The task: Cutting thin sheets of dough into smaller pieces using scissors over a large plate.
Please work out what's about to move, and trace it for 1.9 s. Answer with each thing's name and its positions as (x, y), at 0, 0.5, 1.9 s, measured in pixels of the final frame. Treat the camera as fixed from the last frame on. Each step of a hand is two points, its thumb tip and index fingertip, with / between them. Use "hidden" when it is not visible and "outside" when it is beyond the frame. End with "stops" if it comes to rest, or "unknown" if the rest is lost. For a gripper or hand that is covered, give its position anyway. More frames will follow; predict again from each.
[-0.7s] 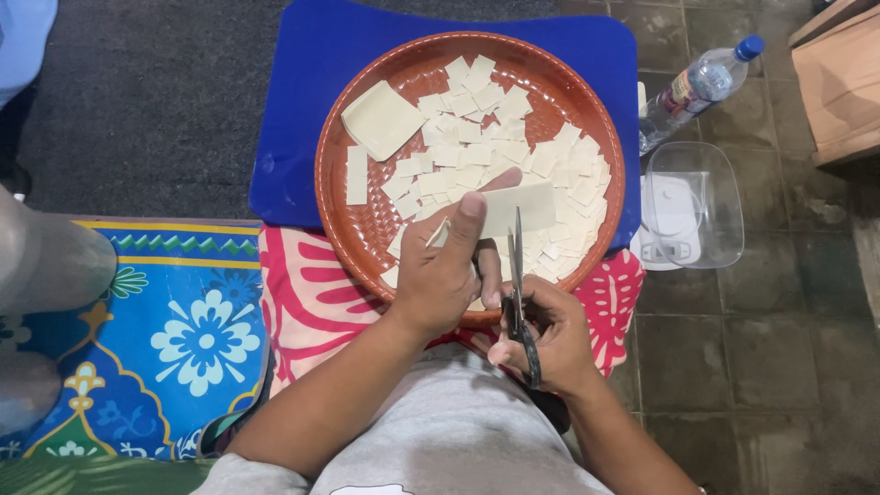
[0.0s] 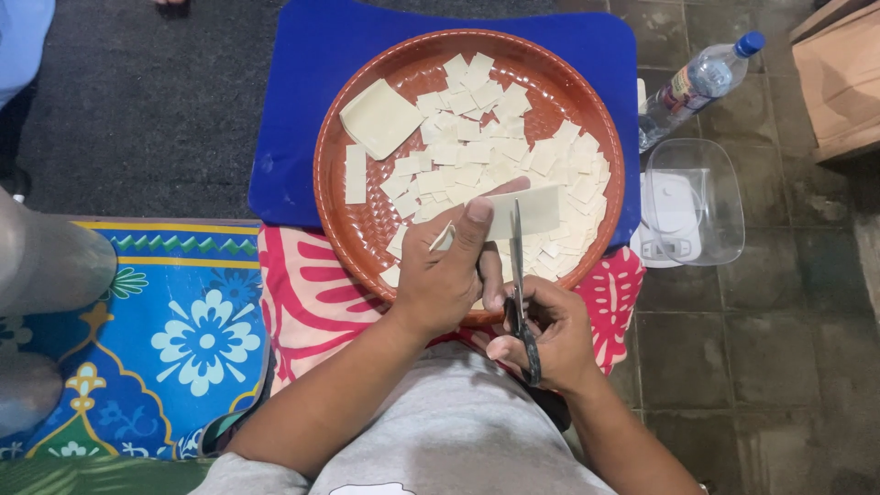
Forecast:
black-handled scissors: (520, 290) (515, 291) (560, 225)
thin strip of dough: (506, 216) (490, 212) (487, 257)
left hand: (477, 197)/(526, 205) (474, 189)/(516, 202) (472, 228)/(484, 193)
right hand: (480, 349)/(496, 307) (476, 333)/(495, 310) (528, 256)/(544, 224)

